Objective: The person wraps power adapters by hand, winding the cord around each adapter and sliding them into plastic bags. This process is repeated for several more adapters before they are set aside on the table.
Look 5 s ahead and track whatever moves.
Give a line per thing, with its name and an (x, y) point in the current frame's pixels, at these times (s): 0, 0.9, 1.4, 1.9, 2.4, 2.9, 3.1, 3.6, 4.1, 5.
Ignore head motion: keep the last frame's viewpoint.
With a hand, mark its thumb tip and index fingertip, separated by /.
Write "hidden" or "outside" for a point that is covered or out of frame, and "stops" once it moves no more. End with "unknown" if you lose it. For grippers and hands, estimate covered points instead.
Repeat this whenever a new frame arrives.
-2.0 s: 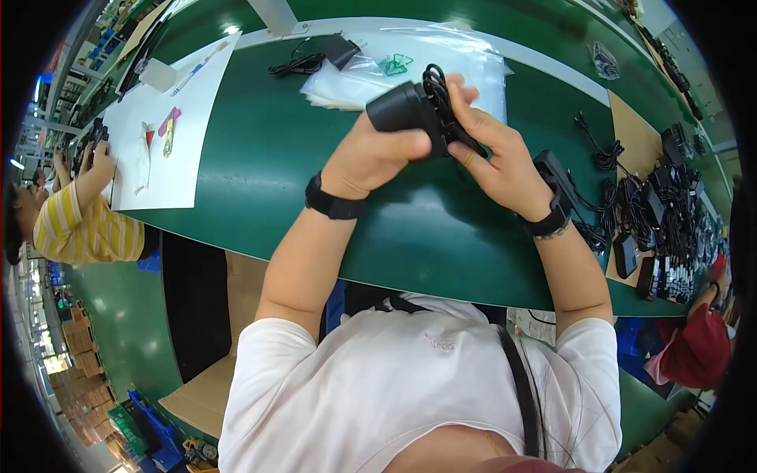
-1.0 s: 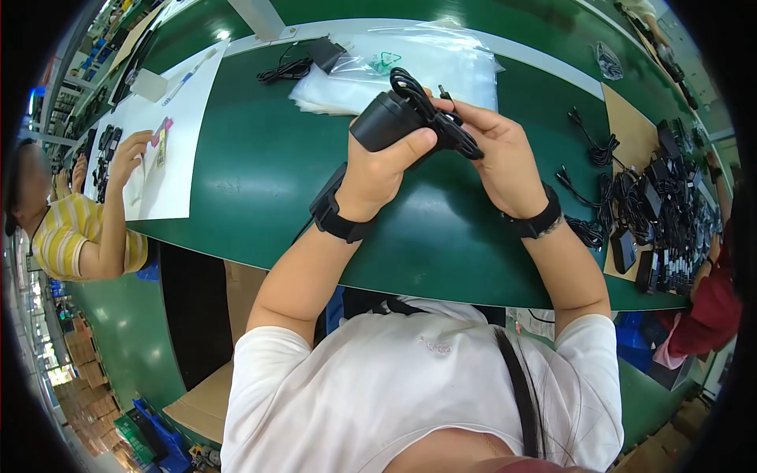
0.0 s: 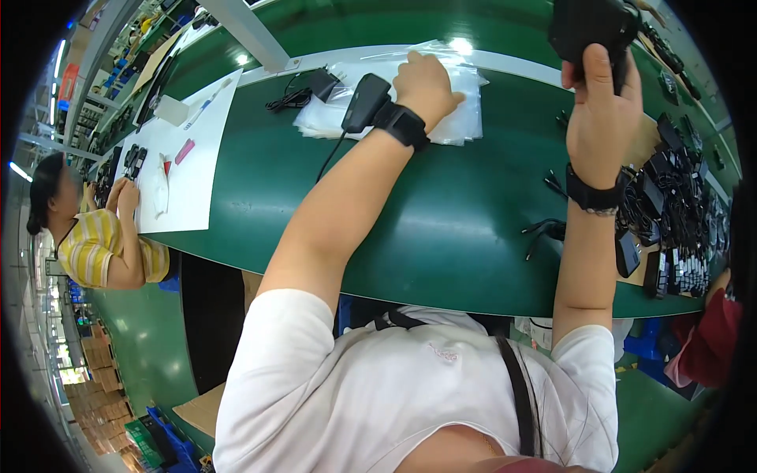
black power adapter with cord: (589, 31) (603, 44) (602, 31) (587, 31) (459, 90) (424, 150) (443, 124) (445, 108) (425, 114) (416, 123)
clear plastic bag: (408, 95) (414, 96) (405, 97) (407, 97) (405, 146) (377, 113) (404, 84) (407, 94) (367, 113) (401, 94)
left hand: (455, 87)/(428, 67) (409, 83)/(398, 87) (438, 104)/(423, 105) (401, 84)/(399, 94) (463, 162)/(429, 160) (405, 111)/(392, 121) (428, 129)/(410, 135) (409, 114)/(393, 119) (433, 133)/(424, 132) (431, 130)/(413, 127)
right hand: (597, 49)/(589, 36) (613, 58)/(608, 39) (606, 56)/(602, 39) (596, 54)/(588, 36) (477, 95)/(468, 94) (435, 161)/(432, 121) (431, 141)/(436, 118) (445, 127)/(459, 99) (431, 135)/(437, 111) (430, 145)/(431, 113)

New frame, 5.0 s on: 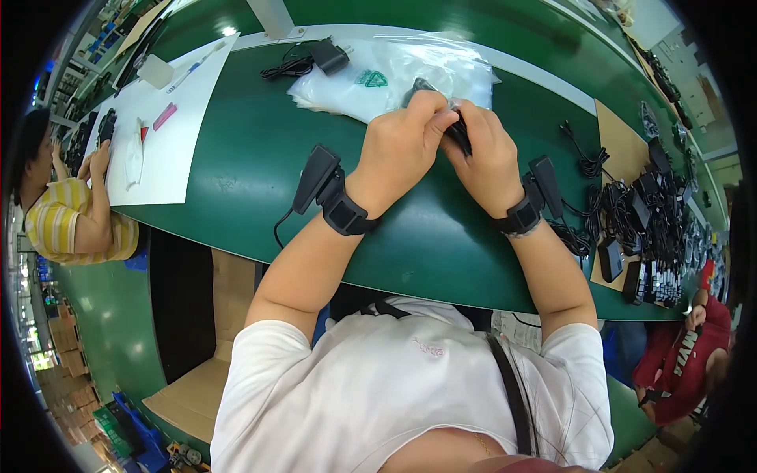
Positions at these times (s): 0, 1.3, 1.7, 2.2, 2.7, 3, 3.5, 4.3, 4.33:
black power adapter with cord: (438, 109) (425, 91) (425, 95) (411, 112) (378, 94) (375, 90) (420, 106) (430, 126) (431, 126)
clear plastic bag: (432, 77) (442, 92) (447, 98) (440, 125) (422, 95) (432, 81) (465, 90) (448, 98) (450, 98)
left hand: (459, 118)/(441, 113) (385, 47)/(405, 60) (420, 101)/(425, 93) (431, 121)/(430, 103) (396, 94)/(391, 76) (396, 91)/(395, 74) (429, 113)/(415, 78) (424, 101)/(426, 98) (426, 103)/(426, 99)
right hand: (448, 133)/(457, 101) (437, 103)/(440, 82) (434, 113)/(442, 82) (412, 151)/(428, 99) (441, 118)/(465, 69) (504, 76)/(522, 42) (463, 92)/(442, 91) (453, 99)/(433, 102) (452, 101)/(434, 102)

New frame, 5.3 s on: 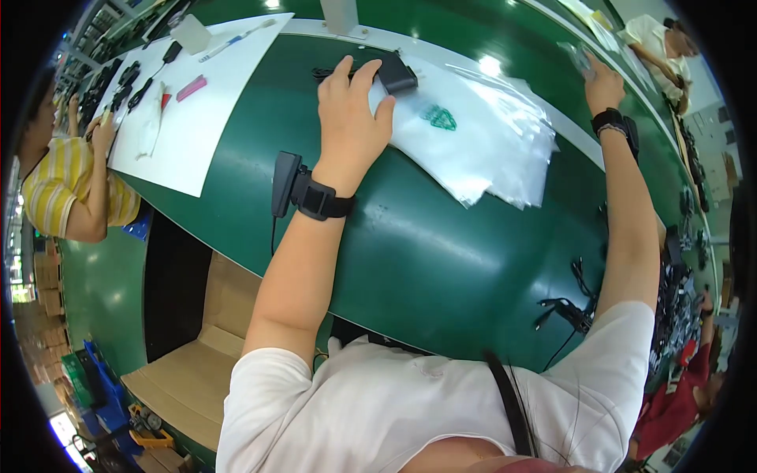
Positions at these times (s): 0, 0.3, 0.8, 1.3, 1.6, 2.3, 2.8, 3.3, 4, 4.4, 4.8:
black power adapter with cord: (581, 59) (575, 74) (656, 166) stops
clear plastic bag: (578, 58) (575, 73) (656, 166) stops
black power adapter with cord: (395, 74) (395, 74) (409, 63) (437, 91) (414, 90) (466, 105) stops
black power adapter with cord: hidden hidden hidden hidden hidden hidden hidden hidden (669, 274) (507, 123) (413, 85)
left hand: (386, 101)/(374, 66) (390, 110)/(374, 61) (421, 85)/(410, 38) (466, 108)/(440, 56) (404, 88)/(363, 60) (455, 98)/(421, 61) outside/(614, 249) (206, 426)/(197, 403) (633, 269)/(610, 276) (514, 102)/(513, 97) (416, 61)/(416, 57)
right hand: (575, 73)/(577, 59) (564, 97)/(571, 76) (606, 246)/(606, 209) (633, 282)/(640, 259) (637, 299)/(643, 281) (646, 284)/(653, 272) (659, 306)/(667, 294) (634, 284)/(637, 270) (700, 315)/(697, 307) (604, 247)/(580, 235) (543, 232)/(546, 178)

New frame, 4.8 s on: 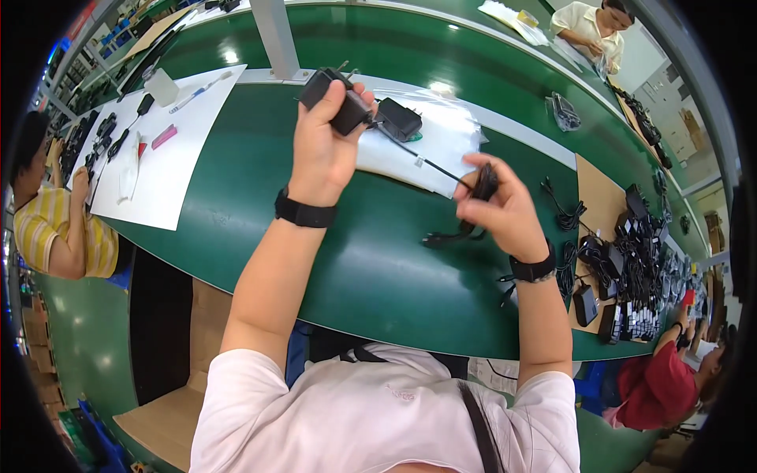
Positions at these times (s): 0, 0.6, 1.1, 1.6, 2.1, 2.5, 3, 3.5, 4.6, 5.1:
black power adapter with cord: (336, 102) (431, 174) (430, 184) (432, 191) (388, 156) (413, 177) (422, 179) (574, 148) (584, 141) (507, 149)
clear plastic bag: hidden hidden hidden hidden hidden hidden hidden (435, 135) (427, 114) (448, 158)
left hand: (336, 83)/(339, 81) (445, 185)/(435, 157) (451, 203)/(432, 165) (456, 218)/(440, 174) (427, 174)/(391, 135) (445, 197)/(422, 161) (444, 187)/(419, 165) (475, 163)/(455, 135) (446, 105)/(430, 119) (463, 169)/(441, 176)
right hand: (471, 202)/(467, 158) (471, 170)/(450, 157) (469, 179)/(454, 153) (465, 189)/(465, 144) (454, 195)/(425, 211) (461, 187)/(453, 167) (432, 210)/(448, 169) (575, 155)/(565, 154) (588, 152)/(576, 149) (509, 158)/(504, 146)

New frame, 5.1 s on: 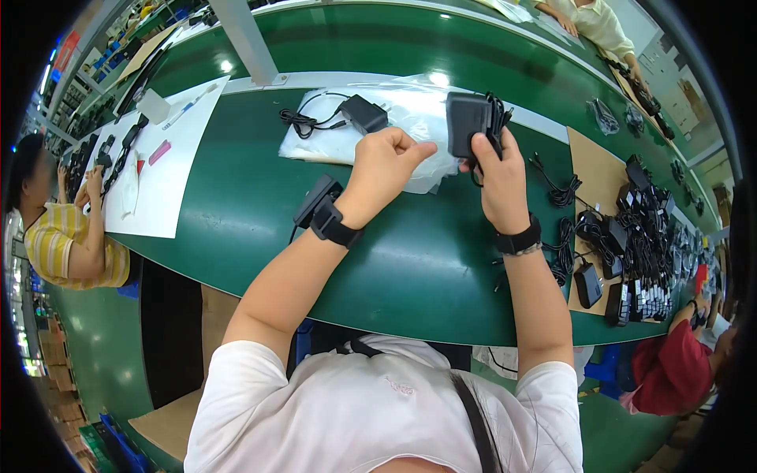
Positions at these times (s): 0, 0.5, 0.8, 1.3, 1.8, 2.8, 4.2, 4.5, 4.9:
black power adapter with cord: (474, 124) (411, 172) (415, 187) (401, 155) (428, 117) (386, 142) (407, 171) (400, 174) (398, 159)
clear plastic bag: (416, 142) (402, 133) (379, 131) (403, 122) (454, 139) (411, 152) (420, 148) (401, 158) (402, 150)
left hand: (432, 151)/(411, 160) (415, 143)/(405, 150) (419, 157)/(409, 163) (461, 189)/(449, 193) (469, 168)/(432, 129) (416, 159)/(422, 144) (420, 150)/(417, 141) (399, 148)/(392, 156) (391, 129)/(390, 127)
right hand: (476, 133)/(472, 121) (420, 187)/(426, 149) (419, 193)/(425, 161) (427, 165)/(441, 122) (440, 151)/(452, 125) (418, 176)/(424, 134) (445, 154)/(449, 158) (452, 140)/(429, 150) (457, 151)/(443, 154)

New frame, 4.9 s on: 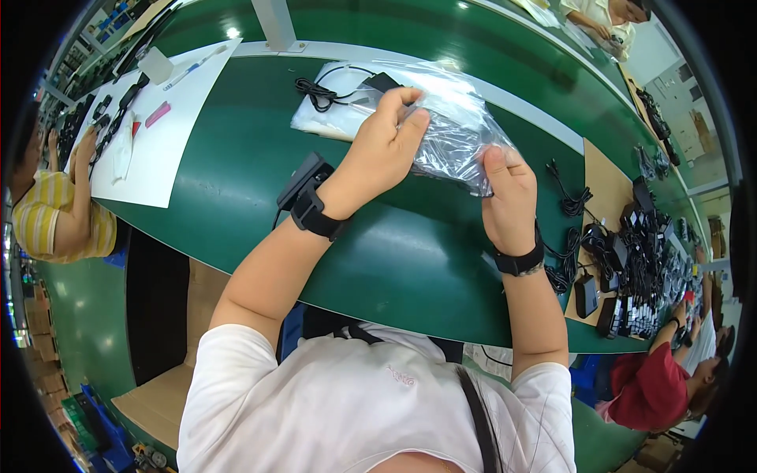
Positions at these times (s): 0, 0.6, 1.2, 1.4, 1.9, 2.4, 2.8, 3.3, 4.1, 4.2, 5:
black power adapter with cord: (450, 154) (496, 46) (544, 76) stops
clear plastic bag: (452, 144) (494, 45) (544, 76) stops
black power adapter with cord: hidden hidden hidden (609, 244) (651, 218) (514, 118) (389, 94) (439, 146) (427, 157) (425, 156) (407, 146)
left hand: (429, 117)/(425, 113) (365, 110)/(358, 106) (373, 120)/(372, 115) (377, 123)/(374, 119) (436, 133)/(433, 130) (508, 80)/(498, 71) (417, 71)/(401, 54) (467, 165)/(440, 127) (456, 189)/(432, 142) (456, 188)/(431, 140) (452, 176)/(414, 130)
right hand: (494, 151)/(477, 150) (515, 54)/(511, 43) (600, 169)/(597, 148) (614, 259)/(616, 227) (646, 229)/(660, 201) (545, 178)/(525, 118) (517, 136)/(487, 119) (467, 156)/(452, 135) (424, 219)/(462, 130) (426, 220)/(462, 128) (452, 169)/(436, 178)

